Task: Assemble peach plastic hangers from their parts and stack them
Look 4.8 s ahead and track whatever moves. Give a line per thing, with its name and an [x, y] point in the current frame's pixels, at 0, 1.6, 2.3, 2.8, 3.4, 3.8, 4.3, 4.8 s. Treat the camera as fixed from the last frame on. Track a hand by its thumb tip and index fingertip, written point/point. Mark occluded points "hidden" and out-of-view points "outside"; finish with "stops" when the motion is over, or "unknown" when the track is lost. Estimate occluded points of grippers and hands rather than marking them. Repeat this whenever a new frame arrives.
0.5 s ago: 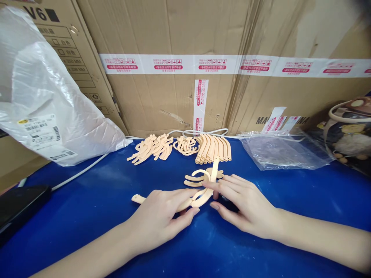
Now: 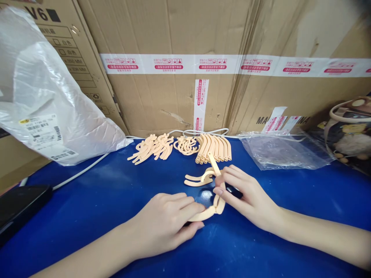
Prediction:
peach plastic hanger frame with hook: [216, 201] [220, 191] [216, 187] [224, 187] [227, 182] [226, 182] [227, 181] [229, 185]
small peach hanger clip: [197, 183] hidden [177, 193] [179, 198] [179, 201] [192, 204] [189, 216] [192, 223]
small peach hanger clip: [202, 175] hidden [179, 202] stops
right hand: [217, 188]/[219, 195] [224, 177]/[216, 183] [214, 214]/[211, 209] [217, 220]/[213, 211] [214, 216]/[207, 201] [216, 217]/[205, 205] [216, 221]/[210, 210] [216, 231]/[215, 220]

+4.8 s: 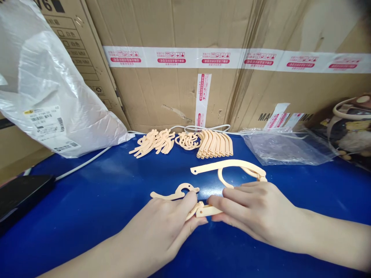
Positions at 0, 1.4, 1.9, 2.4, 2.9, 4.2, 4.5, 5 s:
left hand: [201, 214]/[197, 216] [198, 212]/[198, 200] [198, 211]/[196, 204] [201, 211]/[195, 215] [202, 206]/[194, 218] [200, 215]/[192, 214] [199, 212]/[193, 213] [200, 211]/[191, 217]
right hand: [217, 217]/[216, 209] [218, 215]/[213, 207] [218, 214]/[213, 207] [220, 216]/[213, 205] [219, 212]/[209, 195] [216, 217]/[218, 217] stops

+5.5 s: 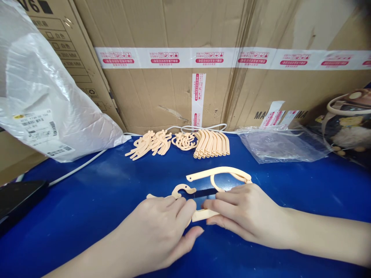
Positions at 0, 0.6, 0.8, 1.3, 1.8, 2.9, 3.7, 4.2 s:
peach plastic hanger frame with hook: [220, 180] [204, 179] [203, 180] [210, 187] [211, 186] [212, 185] [208, 202] [205, 230]
small peach hanger clip: [182, 213] [175, 209] [176, 209] [123, 201] [185, 183] [197, 193] [185, 198] hidden
left hand: [197, 220]/[191, 221] [183, 205]/[183, 205] [183, 209]/[183, 208] [171, 224]/[176, 229] [172, 199]/[187, 208] [185, 212]/[188, 207] [178, 210]/[204, 203] [175, 221]/[188, 234]
right hand: [212, 220]/[207, 213] [219, 184]/[217, 183] [218, 178]/[213, 176] [219, 173]/[209, 173] [218, 173]/[211, 172] [217, 170]/[216, 169] [224, 196]/[215, 198] [205, 184]/[200, 181]

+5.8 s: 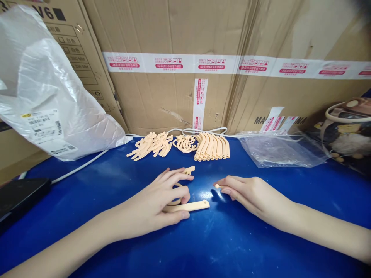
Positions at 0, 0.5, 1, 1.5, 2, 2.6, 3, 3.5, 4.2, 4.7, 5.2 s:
peach plastic hanger frame with hook: [183, 198] [185, 188] [184, 185] [188, 187] [189, 188] [191, 190] [192, 191] [193, 191] [180, 200] [183, 208] [195, 201]
small peach hanger clip: [218, 186] [213, 183] [214, 180] [214, 184] [212, 186] [217, 193] [219, 192] [220, 194] [197, 193] [193, 213] [209, 184]
left hand: [187, 215]/[184, 210] [190, 198]/[189, 201] [189, 197]/[188, 202] [189, 200]/[190, 199] [189, 201]/[191, 200] [190, 203]/[189, 206] [190, 204]/[191, 205] [191, 205]/[192, 204] [185, 189]/[187, 182] [187, 190]/[185, 180] [176, 184]/[190, 181]
right hand: [224, 190]/[215, 190] [207, 188]/[212, 196] [206, 183]/[218, 195] [210, 188]/[218, 194] [210, 189]/[217, 191] [210, 193]/[220, 194] [207, 197]/[222, 197] [208, 198]/[223, 200] [217, 212]/[206, 218] [218, 248]/[210, 234] [222, 189]/[210, 199]

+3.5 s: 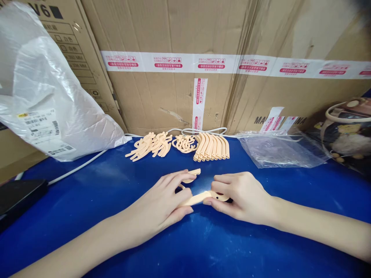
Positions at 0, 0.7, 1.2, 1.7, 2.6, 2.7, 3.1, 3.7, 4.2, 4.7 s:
peach plastic hanger frame with hook: [191, 193] [178, 203] [181, 211] [193, 203] [199, 207] [199, 205] [192, 197] [157, 171] [158, 170] [152, 170]
small peach hanger clip: [219, 196] [196, 196] [192, 216] [208, 187] [188, 190] [183, 192] [173, 198] [143, 174] stops
left hand: [190, 208]/[191, 206] [184, 190]/[186, 184] [185, 191]/[184, 182] [175, 185]/[189, 183] [176, 198]/[190, 181] [178, 203]/[192, 181] [180, 211]/[187, 184] [150, 179]/[153, 165] [151, 177]/[160, 163] [191, 227]/[204, 198]
right hand: [207, 200]/[223, 202] [216, 215]/[205, 221] [217, 252]/[209, 237] [221, 191]/[209, 201] [213, 196]/[210, 195] [210, 206]/[206, 198] [210, 207]/[200, 184] [214, 193]/[220, 202] [213, 191]/[215, 197] [232, 150]/[225, 151]

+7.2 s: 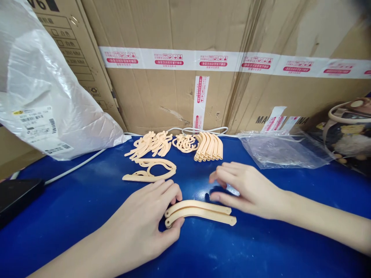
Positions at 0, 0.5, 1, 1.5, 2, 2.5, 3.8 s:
peach plastic hanger hook: hidden hidden [179, 142] [177, 142] [182, 174] [180, 181] [182, 182]
left hand: [177, 214]/[177, 212] [174, 212]/[168, 213] [178, 213]/[170, 211] [179, 214]/[170, 211] [178, 213]/[163, 214] [160, 171]/[144, 177] unknown
right hand: [213, 198]/[213, 188] [185, 148]/[189, 146] [184, 146]/[186, 147] [181, 144]/[184, 145] [189, 181]/[190, 183] [191, 186]/[197, 190] [219, 189]/[222, 195]

